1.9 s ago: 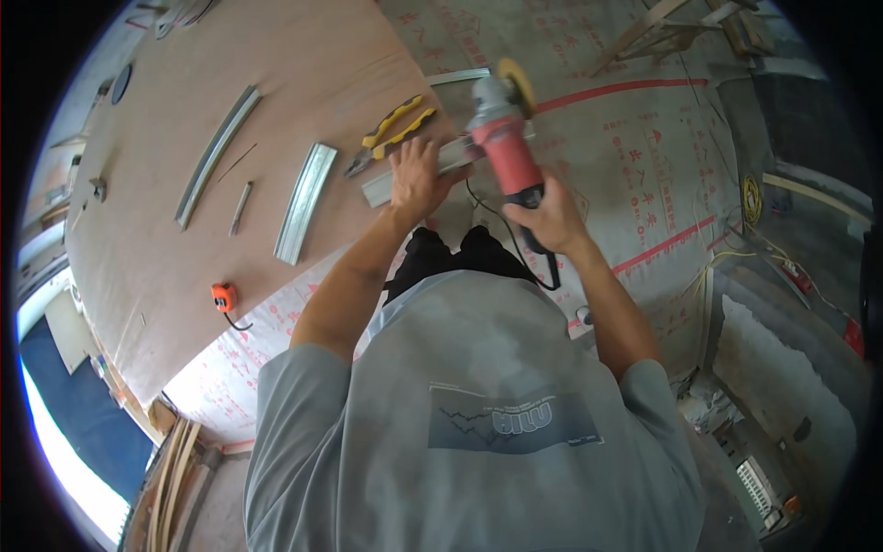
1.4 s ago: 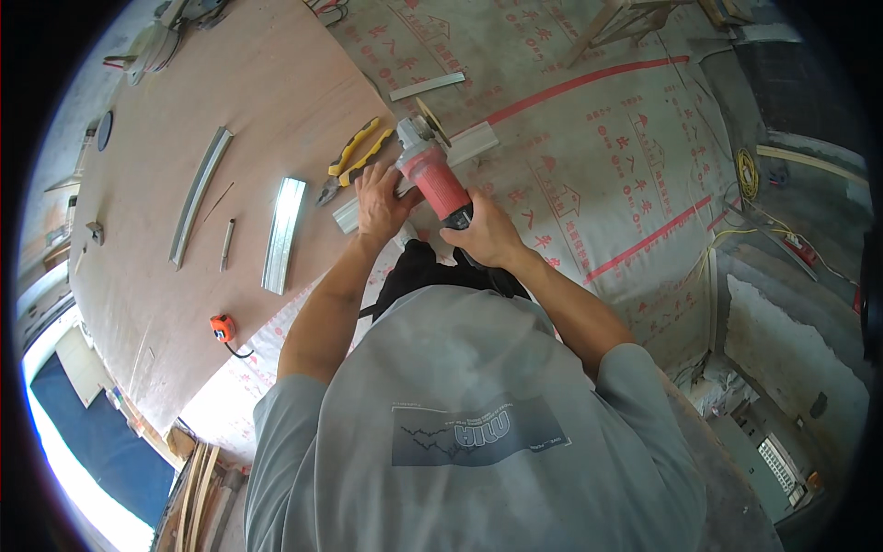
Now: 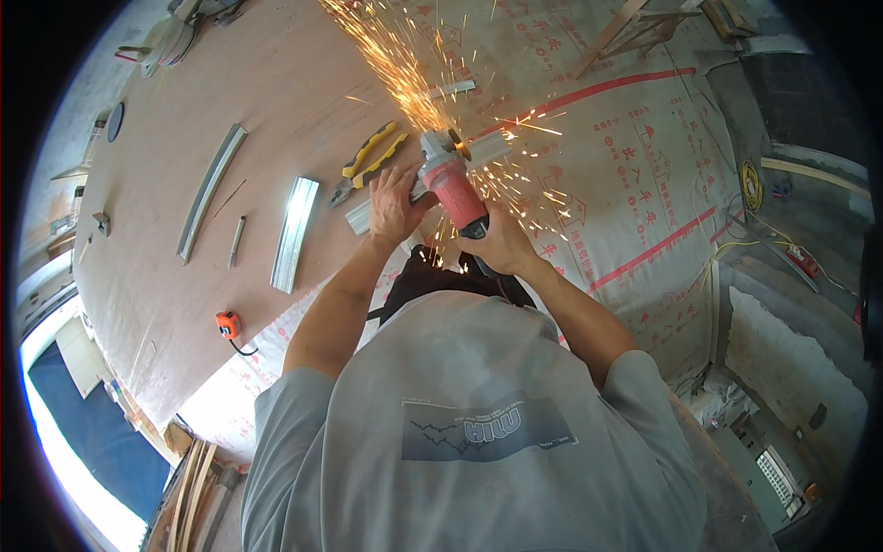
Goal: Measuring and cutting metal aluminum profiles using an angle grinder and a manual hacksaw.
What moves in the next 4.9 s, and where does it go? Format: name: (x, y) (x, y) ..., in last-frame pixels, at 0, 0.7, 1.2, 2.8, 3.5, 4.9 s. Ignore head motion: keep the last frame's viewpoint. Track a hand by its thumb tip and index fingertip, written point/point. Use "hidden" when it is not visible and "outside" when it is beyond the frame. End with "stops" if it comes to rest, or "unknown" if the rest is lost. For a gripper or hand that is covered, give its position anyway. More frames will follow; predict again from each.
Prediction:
red and black angle grinder: (455, 192) (458, 194) (461, 201) (577, 205) (555, 122) (556, 164)
short metal channel profile with handwritten marking: (419, 185) (420, 184) (423, 186) (402, 194) stops
left hand: (438, 198)/(425, 165) (435, 199)/(424, 164) (434, 198)/(424, 165) (376, 379)/(378, 372) (487, 387)/(483, 373) (502, 317)/(504, 312)
right hand: (461, 242)/(475, 215) (462, 246)/(479, 215) (465, 250)/(481, 224) (585, 250)/(598, 229) (567, 151)/(573, 142) (572, 190)/(575, 179)

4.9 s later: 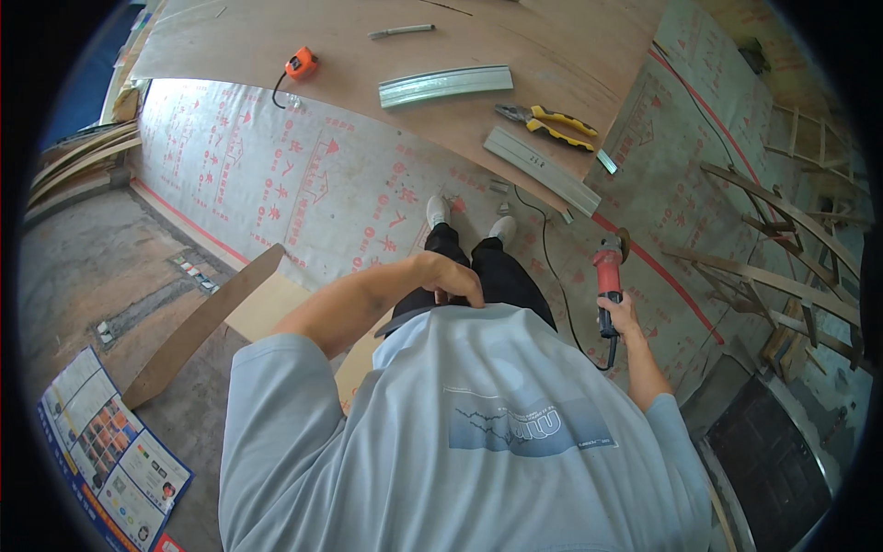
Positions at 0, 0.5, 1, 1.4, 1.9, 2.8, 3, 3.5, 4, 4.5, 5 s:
red and black angle grinder: (608, 276) (602, 292) (607, 295) (631, 277) (729, 194) (693, 188) (692, 223) (644, 232) (615, 210) (581, 189) (581, 193)
short metal channel profile with handwritten marking: (544, 170) (544, 170) (544, 170) (544, 170) (544, 170) (544, 174) (539, 174) (573, 177) (546, 167) stops
left hand: (478, 311)/(475, 310) (445, 297)/(449, 287) (437, 238)/(436, 241) (429, 286)/(432, 278) (614, 288)/(617, 257) (529, 192)/(553, 169) (534, 189)/(553, 163) (562, 197)/(557, 170) (544, 180)/(561, 158) (540, 182)/(563, 158) (536, 177)/(564, 160)
right hand: (597, 300)/(605, 297) (590, 313)/(597, 310) (595, 312)/(600, 311) (617, 296)/(620, 295) (704, 220)/(694, 207) (659, 213)/(672, 207) (668, 249)/(675, 241) (621, 267)/(634, 257) (590, 245)/(606, 238) (554, 227)/(574, 225) (554, 231)/(575, 229)

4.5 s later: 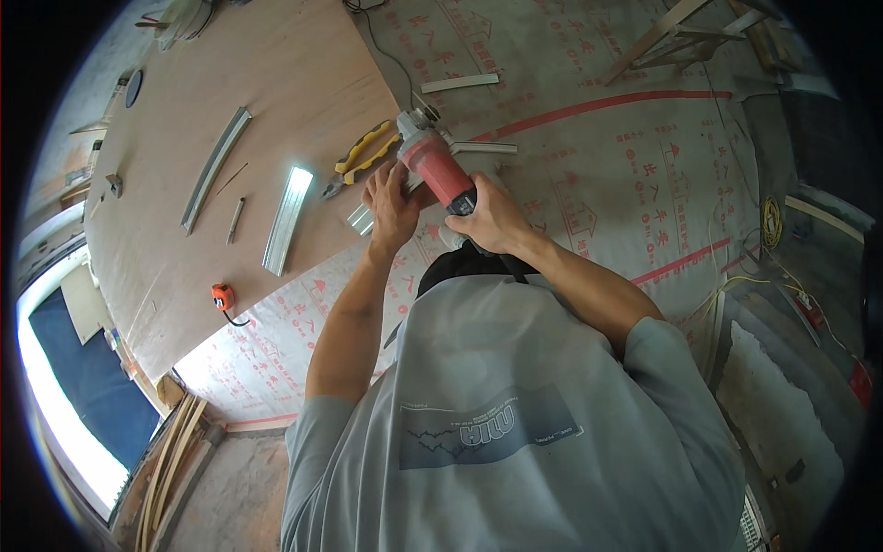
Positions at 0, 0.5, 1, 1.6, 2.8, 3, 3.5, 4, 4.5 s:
red and black angle grinder: (437, 167) (441, 170) (446, 173) (449, 174) (460, 187) (460, 189) (358, 251) (347, 304) (379, 227)
left hand: (417, 193)/(406, 160) (411, 192)/(409, 160) (412, 192)/(408, 156) (412, 191)/(409, 154) (418, 191)/(409, 155) (414, 191)/(403, 155) (367, 256)/(375, 227) (335, 300)/(338, 289) (391, 207)/(388, 196)
right hand: (450, 220)/(470, 193) (455, 222)/(474, 195) (459, 225)/(476, 197) (462, 227)/(479, 199) (472, 238)/(490, 212) (473, 241)/(490, 213) (415, 279)/(411, 231) (452, 110)/(453, 107) (439, 226)/(397, 198)

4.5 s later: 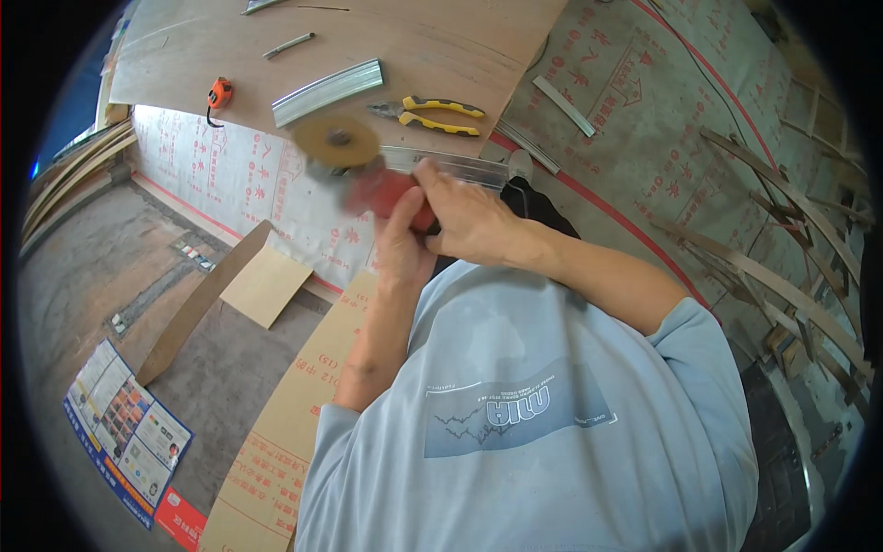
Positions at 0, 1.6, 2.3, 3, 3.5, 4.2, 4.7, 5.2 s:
red and black angle grinder: (386, 193) (495, 212) (492, 222) (495, 221) (497, 200) (333, 243) (360, 281) (347, 280)
short metal channel profile with handwritten marking: (450, 167) (457, 161) (451, 162) (452, 161) (444, 168) (444, 168) (435, 133) (403, 161)
left hand: (410, 192)/(417, 172) (451, 175)/(455, 140) (452, 177)/(455, 142) (451, 177)/(455, 143) (435, 180)/(422, 138) (322, 232)/(335, 221) (346, 275)/(350, 265) (327, 276)/(339, 263)
right hand: (428, 240)/(422, 185) (472, 244)/(507, 228) (473, 255)/(505, 236) (475, 256)/(505, 235) (475, 238)/(509, 213) (468, 212)/(481, 193) (472, 140)/(454, 113) (440, 158)/(411, 136)

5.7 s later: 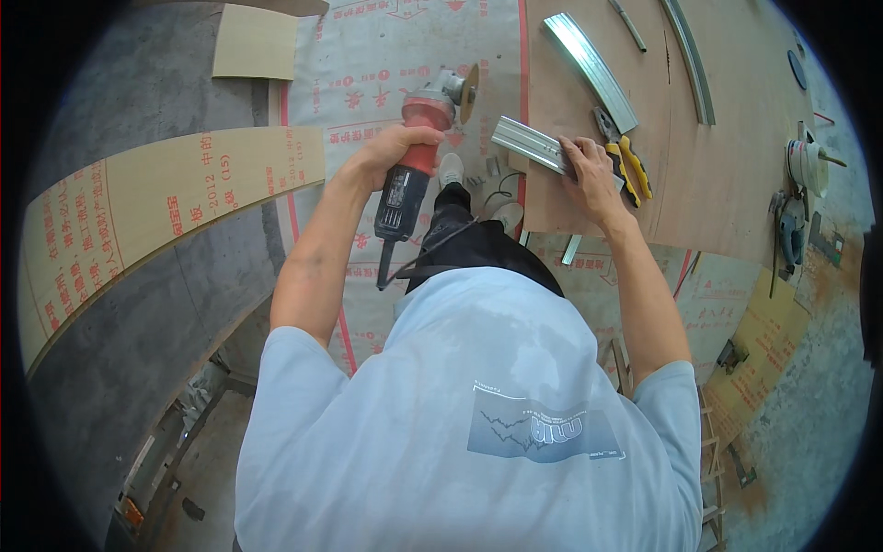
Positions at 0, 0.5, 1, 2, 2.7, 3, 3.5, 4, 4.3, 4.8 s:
red and black angle grinder: (419, 148) (437, 157) (441, 166) (438, 175) (438, 184) (438, 187) (437, 180) (433, 188) (427, 178) (433, 158)
left hand: (439, 132)/(433, 139) (460, 150)/(453, 152) (467, 157)/(459, 158) (460, 167)/(455, 167) (460, 179)/(455, 172) (459, 183)/(454, 179) (458, 176)/(455, 177) (455, 184)/(450, 182) (446, 169)/(442, 166) (451, 142)/(448, 147)
right hand: (570, 177)/(562, 138) (548, 184)/(548, 145) (550, 180)/(550, 143) stops

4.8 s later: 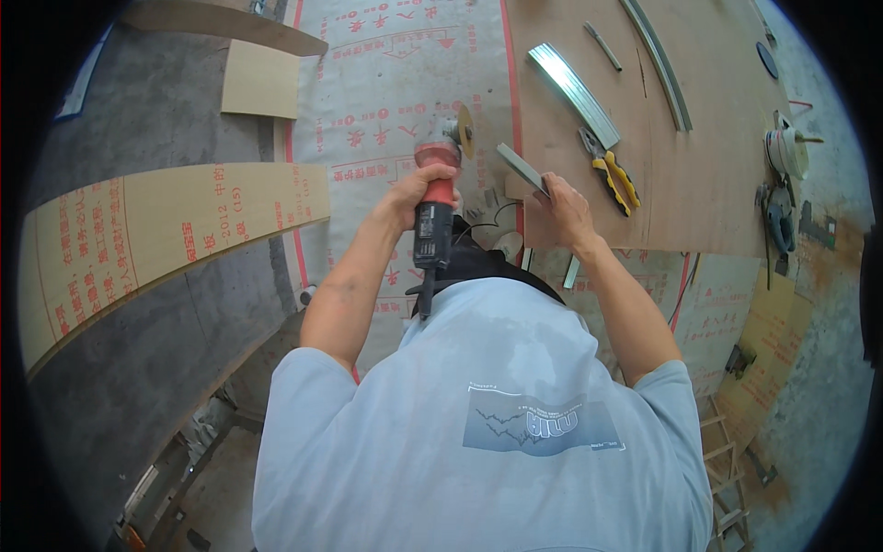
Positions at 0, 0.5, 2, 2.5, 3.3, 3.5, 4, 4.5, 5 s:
red and black angle grinder: (437, 186) (469, 194) (461, 159) (492, 157) (398, 36) (390, 45) (505, 149) stops
left hand: (453, 170)/(450, 176) (480, 170)/(479, 181) (471, 136)/(472, 146) (504, 137)/(502, 148) outside (407, 10)/(403, 20) (516, 131)/(515, 131) (524, 132)/(521, 131) (525, 134)/(523, 134)
right hand: (542, 195)/(543, 183) (546, 188)/(546, 188) (549, 178)/(551, 185) stops

